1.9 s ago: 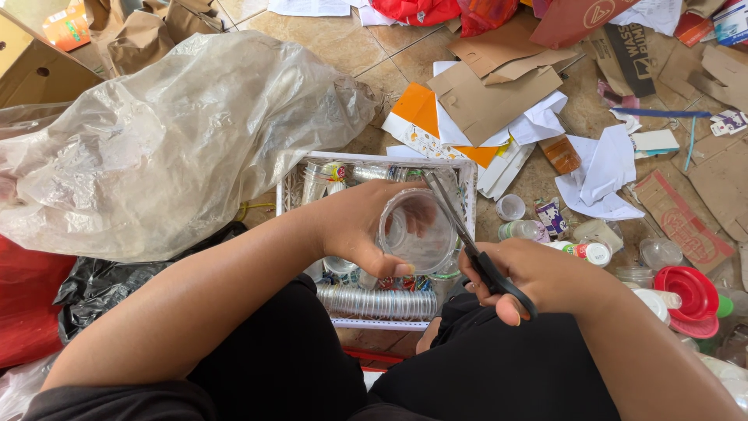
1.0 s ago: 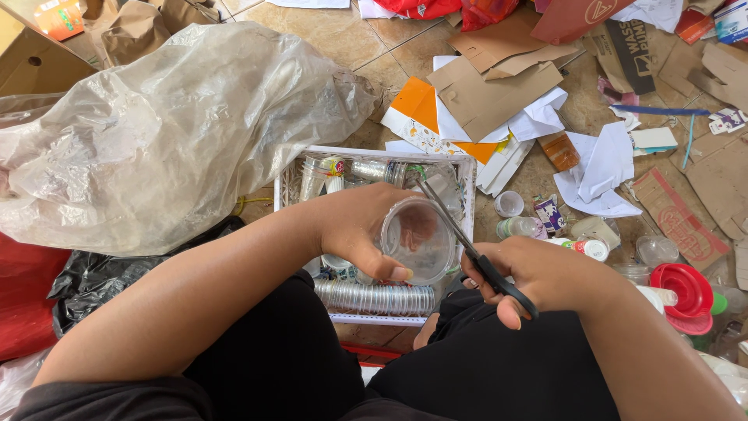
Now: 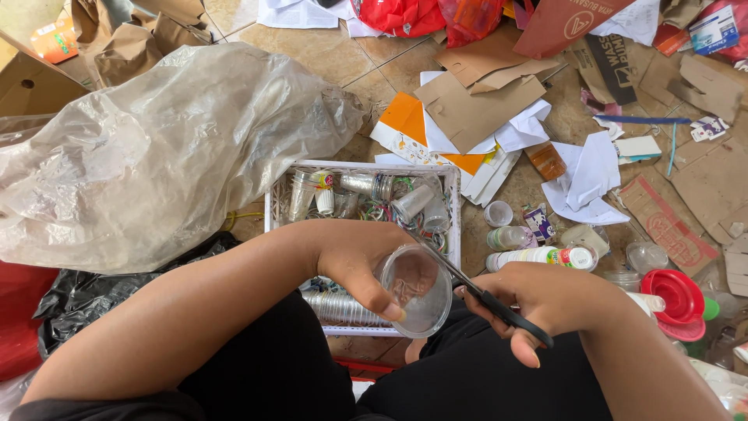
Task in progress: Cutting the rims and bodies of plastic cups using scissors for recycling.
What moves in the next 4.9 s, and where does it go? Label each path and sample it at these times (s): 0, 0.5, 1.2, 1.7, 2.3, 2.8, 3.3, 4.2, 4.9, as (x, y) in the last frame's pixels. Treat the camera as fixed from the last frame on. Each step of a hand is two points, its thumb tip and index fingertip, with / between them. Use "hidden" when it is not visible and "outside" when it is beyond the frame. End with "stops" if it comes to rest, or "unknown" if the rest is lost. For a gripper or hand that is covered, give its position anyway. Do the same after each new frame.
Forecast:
clear plastic cup: (411, 290) (415, 301) (424, 239) (453, 180) (436, 150) (448, 168) (436, 168) (442, 177) (441, 175)
black-handled scissors: (477, 292) (484, 301) (483, 263) (494, 222) (483, 224) (489, 227) (485, 223) (494, 223) (492, 220)
left hand: (388, 311)/(407, 295) (393, 305)/(420, 317) (407, 217)/(438, 198) (438, 215)/(436, 237) (451, 185)/(457, 218) (456, 206)/(449, 240) (442, 207)/(432, 235) (439, 220)/(429, 241) (429, 214)/(420, 234)
right hand: (530, 360)/(502, 320) (543, 383)/(506, 327) (499, 343)/(492, 297) (462, 284)/(484, 250) (449, 276)/(485, 246) (459, 303)/(471, 248) (458, 298)/(473, 251) (494, 307)/(479, 260) (485, 300)/(486, 256)

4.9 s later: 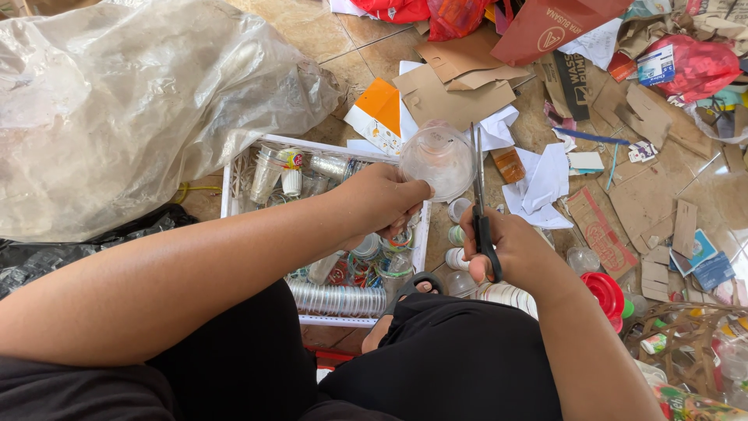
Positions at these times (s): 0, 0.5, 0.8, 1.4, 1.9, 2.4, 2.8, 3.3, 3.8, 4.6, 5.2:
clear plastic cup: (438, 160) (437, 168) (434, 177) (432, 200) (444, 207) (450, 233) (464, 187) (453, 177) (462, 174) (460, 179) (458, 170)
black-handled scissors: (480, 208) (479, 213) (476, 216) (476, 220) (499, 189) (496, 193) (507, 212) (496, 228) (487, 226) (493, 222) (493, 211)
left hand: (422, 197)/(412, 216) (419, 199)/(409, 219) (415, 207)/(400, 225) (404, 219)/(392, 235) (422, 232)/(399, 251) (459, 296)/(469, 194) (479, 245)/(479, 141) (478, 232)/(467, 127) (476, 239)/(466, 124) (476, 225)/(462, 130) (474, 215)/(451, 122)
right hand: (471, 282)/(468, 243) (472, 281)/(466, 242) (470, 284)/(470, 244) (466, 287)/(479, 249) (473, 224)/(472, 219) (472, 235)/(471, 235) (517, 273)/(463, 250) (520, 302)/(458, 277) (469, 293)/(453, 284) (473, 297)/(461, 285) (471, 283)/(463, 278)

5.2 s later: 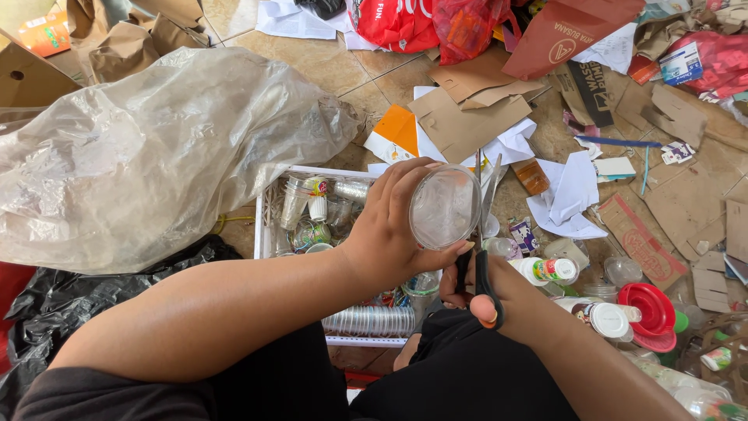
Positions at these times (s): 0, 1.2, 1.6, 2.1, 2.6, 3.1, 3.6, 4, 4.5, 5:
clear plastic cup: (444, 207) (438, 211) (436, 216) (437, 222) (436, 233) (429, 243) (418, 253) (422, 278) (424, 264) (418, 210)
black-handled scissors: (482, 241) (480, 243) (478, 246) (480, 250) (481, 253) (475, 260) (467, 266) (464, 274) (479, 234) (467, 241)
left hand: (464, 246)/(432, 167) (451, 250)/(436, 169) (439, 258)/(442, 175) (434, 268)/(445, 185) (425, 278)/(444, 190) (414, 283)/(440, 220) (398, 289)/(425, 256) (410, 306)/(432, 285) (416, 306)/(450, 249) (415, 253)/(432, 189)
right hand: (462, 309)/(462, 304) (489, 308)/(461, 283) (498, 317)/(475, 295) (501, 316)/(477, 302) (508, 320)/(495, 309) (498, 326)/(493, 309) (492, 333)/(483, 310) (489, 344)/(481, 313) (478, 297)/(454, 287) (447, 292)/(456, 272)

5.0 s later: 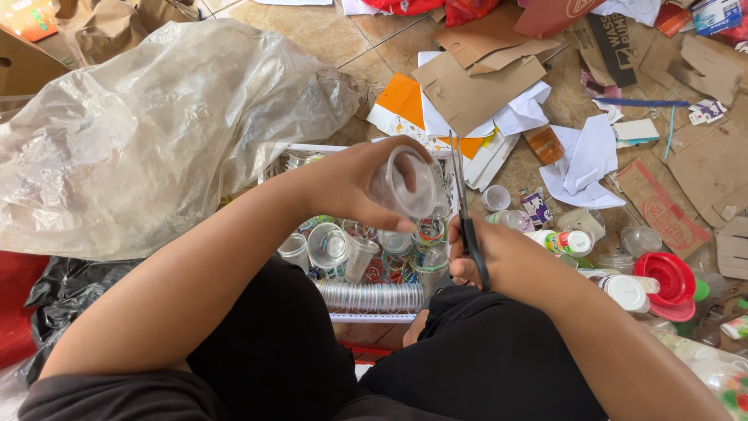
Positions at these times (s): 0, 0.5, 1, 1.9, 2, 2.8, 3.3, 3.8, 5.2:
clear plastic cup: (408, 186) (398, 195) (426, 157) (437, 191) (435, 192) (434, 190) (439, 186) (436, 183) (429, 193)
black-handled scissors: (465, 218) (466, 217) (473, 213) (476, 209) (478, 209) (486, 207) (482, 206) (480, 206) (477, 211)
left hand: (405, 234)/(425, 163) (413, 161)/(410, 157) (397, 113)/(416, 121) (411, 132)/(440, 149) (413, 135)/(440, 150) (415, 173)/(426, 134) (404, 126)/(427, 132) (397, 126)/(420, 132) (408, 134)/(431, 144)
right hand: (443, 272)/(455, 250) (444, 264)/(480, 237) (441, 261)/(466, 245) (452, 279)/(464, 254) (462, 278)/(466, 258) (466, 260)/(462, 253) (485, 290)/(459, 266) (471, 284)/(473, 262) (473, 279)/(478, 262)

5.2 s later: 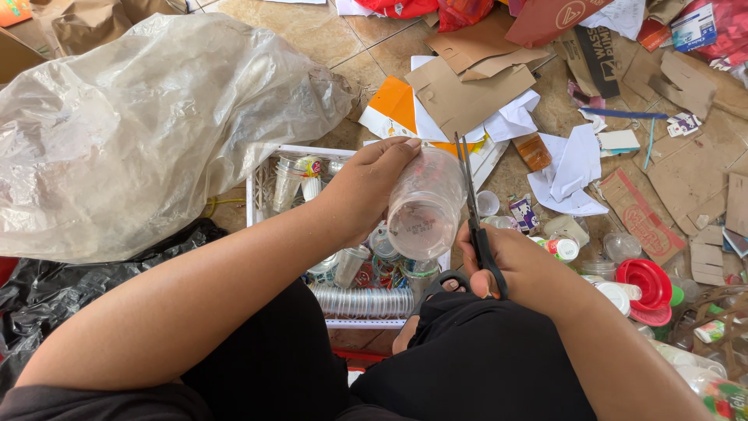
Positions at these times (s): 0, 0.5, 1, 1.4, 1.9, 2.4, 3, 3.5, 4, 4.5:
clear plastic cup: (427, 202) (412, 217) (414, 233) (408, 227) (426, 246) (443, 241) (423, 191) (423, 198) (432, 197) (431, 192)
black-handled scissors: (475, 221) (468, 229) (465, 232) (463, 236) (490, 192) (526, 182) (497, 195) (465, 211) (472, 216) (474, 212)
left hand: (408, 142)/(429, 152) (411, 146)/(424, 156) (423, 168)/(434, 174) (407, 159)/(423, 170) (427, 192)/(439, 202) (427, 171)/(446, 191) (398, 139)/(417, 139) (396, 142)/(417, 147) (405, 138)/(428, 145) (402, 134)/(425, 147)
right hand: (471, 290)/(474, 271) (465, 298)/(474, 272) (467, 304)/(469, 272) (475, 306)/(469, 274) (462, 230)/(456, 222) (486, 215)/(475, 212) (462, 228)/(457, 215) (443, 269)/(444, 257) (468, 287)/(451, 273) (467, 285)/(460, 271)

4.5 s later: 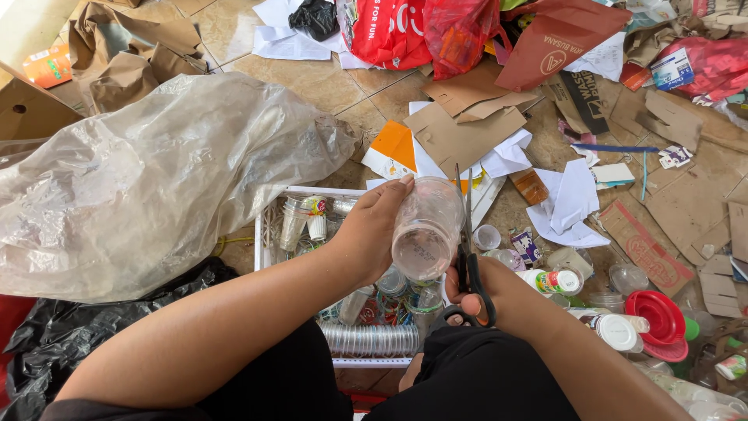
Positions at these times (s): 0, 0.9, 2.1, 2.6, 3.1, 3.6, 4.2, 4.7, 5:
clear plastic cup: (428, 228) (420, 231) (421, 251) (418, 274) (417, 281) (419, 284) (416, 288) (418, 292) (409, 266)
black-handled scissors: (467, 246) (467, 249) (467, 257) (465, 262) (489, 225) (485, 230) (482, 240) (495, 231) (458, 250)
left hand: (399, 178)/(420, 188) (400, 173)/(417, 190) (418, 195)/(431, 209) (424, 211)/(437, 222) (422, 221)/(433, 239) (422, 228)/(422, 258) (424, 236)/(430, 258) (434, 251)/(432, 259) (419, 212)/(425, 223)
right hand: (464, 314)/(459, 302) (468, 321)/(463, 302) (478, 327)/(469, 307) (480, 331)/(469, 308) (454, 267)/(453, 254) (455, 268)/(447, 258) (455, 268)/(452, 264) (455, 264)/(455, 260) (450, 303)/(448, 288)

